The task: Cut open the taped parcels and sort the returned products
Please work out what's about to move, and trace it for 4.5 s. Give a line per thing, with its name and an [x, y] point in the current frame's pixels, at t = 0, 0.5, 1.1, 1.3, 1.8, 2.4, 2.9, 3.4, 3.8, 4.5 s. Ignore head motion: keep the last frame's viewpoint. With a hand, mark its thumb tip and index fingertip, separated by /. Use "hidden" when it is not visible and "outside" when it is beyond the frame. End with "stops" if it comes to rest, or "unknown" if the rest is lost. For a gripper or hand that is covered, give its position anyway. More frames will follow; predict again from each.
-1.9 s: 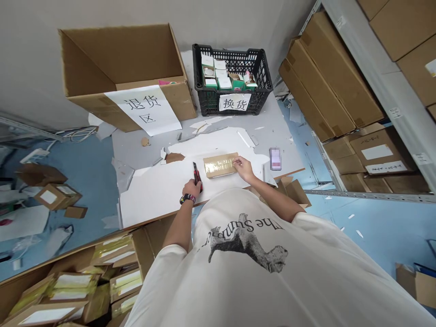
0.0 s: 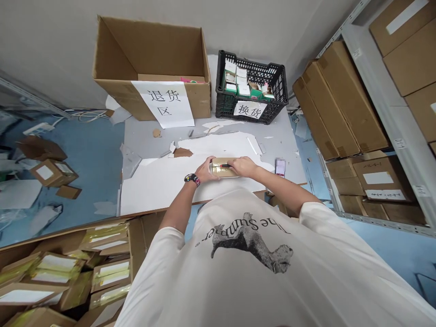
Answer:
small taped cardboard parcel: [229, 167] [229, 167] [230, 168] [229, 167] [226, 170] [211, 164] [217, 163] stops
red and black utility knife: [230, 166] [239, 167] [258, 167] [259, 167] [258, 171] [272, 176] [247, 166] [249, 168] stops
left hand: [219, 179]/[215, 158] [219, 179]/[216, 158] [219, 180]/[216, 159] [219, 180]/[216, 159] [215, 181]/[213, 160] [204, 176]/[196, 158] [210, 177]/[203, 153] [230, 174]/[226, 161] [230, 172]/[231, 161] [237, 169]/[229, 164]
right hand: [230, 167]/[230, 166] [239, 168]/[239, 168] [259, 168]/[259, 168] [262, 169]/[261, 168] [262, 173]/[261, 173] [273, 178]/[272, 177] [248, 170]/[249, 172] [247, 167]/[246, 171] [246, 168]/[246, 172] [246, 171]/[247, 174]

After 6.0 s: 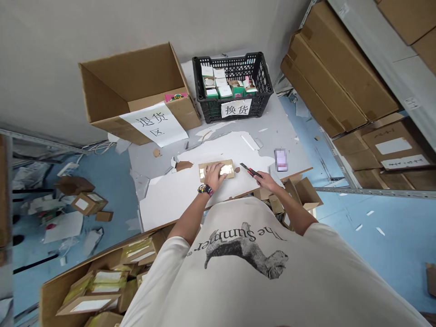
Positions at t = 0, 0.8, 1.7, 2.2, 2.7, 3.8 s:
small taped cardboard parcel: [217, 171] [216, 170] [216, 170] [216, 170] [216, 170] [238, 167]
red and black utility knife: [251, 172] [248, 173] [240, 171] [244, 169] [240, 160] [215, 173]
left hand: [225, 174]/[225, 165] [223, 168]/[223, 160] [223, 166]/[223, 159] [226, 167]/[224, 160] [227, 169]/[226, 163] [216, 168]/[216, 171]
right hand: [252, 176]/[255, 180] [247, 175]/[244, 172] [244, 178]/[241, 168] [248, 174]/[245, 165] [245, 169]/[242, 157] [247, 166]/[246, 156]

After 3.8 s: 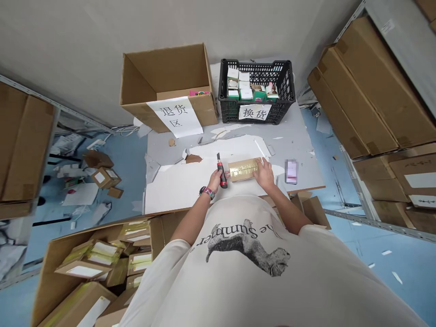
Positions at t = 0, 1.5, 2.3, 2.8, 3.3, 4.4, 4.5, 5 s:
red and black utility knife: [221, 172] [217, 179] [222, 180] [199, 180] [207, 177] [199, 172] [206, 173] [214, 173]
left hand: [223, 167]/[222, 170] [219, 184]/[219, 184] [223, 185]/[222, 183] [198, 177]/[202, 179] [211, 179]/[210, 174] [200, 179]/[197, 170] [206, 182]/[204, 174] [218, 176]/[216, 171]
right hand: [254, 171]/[255, 160] [237, 179]/[233, 170] [237, 179]/[235, 173] [239, 171]/[236, 162] [237, 171]/[232, 163] [235, 172]/[231, 166] [237, 171]/[234, 165] [255, 167]/[258, 161]

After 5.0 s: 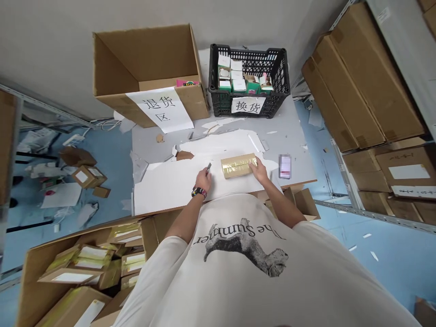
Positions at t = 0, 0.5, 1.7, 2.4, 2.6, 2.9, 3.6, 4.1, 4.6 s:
small taped cardboard parcel: [239, 165] [234, 164] [228, 172] [227, 172] [229, 171] [225, 165] stops
red and black utility knife: [207, 171] [201, 180] [196, 174] [245, 157] [247, 158] [237, 161] [222, 166] [224, 164] [233, 164]
left hand: [212, 173]/[210, 168] [219, 162]/[218, 166] [204, 181]/[197, 182] [225, 185]/[221, 163] [221, 183]/[220, 161] [219, 179]/[213, 155] [218, 178]/[210, 156] stops
right hand: [249, 163]/[252, 157] [248, 164]/[247, 154] [244, 172]/[246, 166] [240, 162]/[241, 163] [243, 164]/[244, 164] [240, 168]/[236, 161] [224, 167]/[221, 167] [227, 164]/[223, 164] [238, 164]/[233, 165]

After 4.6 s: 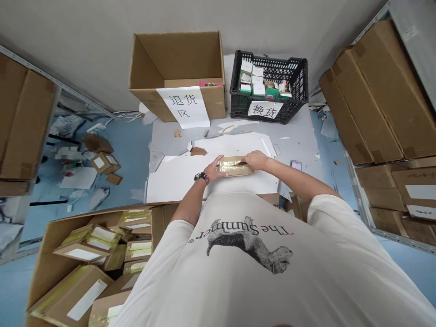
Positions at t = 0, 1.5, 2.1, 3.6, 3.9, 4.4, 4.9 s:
red and black utility knife: [244, 163] [258, 165] [262, 167] [268, 167] [259, 165] stops
left hand: [228, 177]/[223, 157] [232, 180]/[233, 157] [231, 179]/[234, 158] [225, 176]/[230, 158] [239, 175]/[238, 164] [240, 177]/[240, 167] [241, 177]/[242, 169]
right hand: [249, 164]/[244, 165] [265, 168]/[259, 167] [264, 171]/[263, 169] [272, 170]/[271, 168] [263, 167]/[262, 166] stops

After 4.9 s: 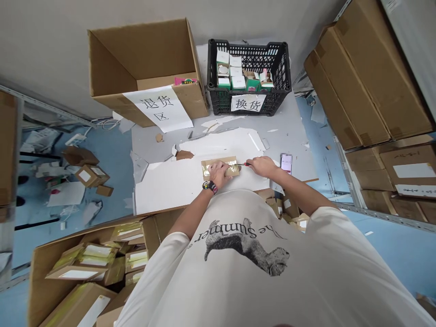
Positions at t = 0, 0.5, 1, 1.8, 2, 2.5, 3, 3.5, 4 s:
red and black utility knife: [247, 164] [249, 163] [251, 170] [250, 166] [248, 168] [245, 166] [244, 164] [245, 161] [251, 155]
left hand: [231, 177]/[231, 168] [230, 177]/[232, 168] [230, 173]/[230, 167] [228, 162]/[228, 154] [229, 162]/[228, 154] [229, 161]/[228, 153] stops
right hand: [250, 166]/[250, 165] [250, 166]/[248, 165] [251, 175]/[254, 176] [252, 168]/[247, 163] [253, 171]/[247, 165] [248, 171]/[244, 163] [249, 168]/[244, 160] [251, 166]/[243, 157] [255, 163]/[253, 153]

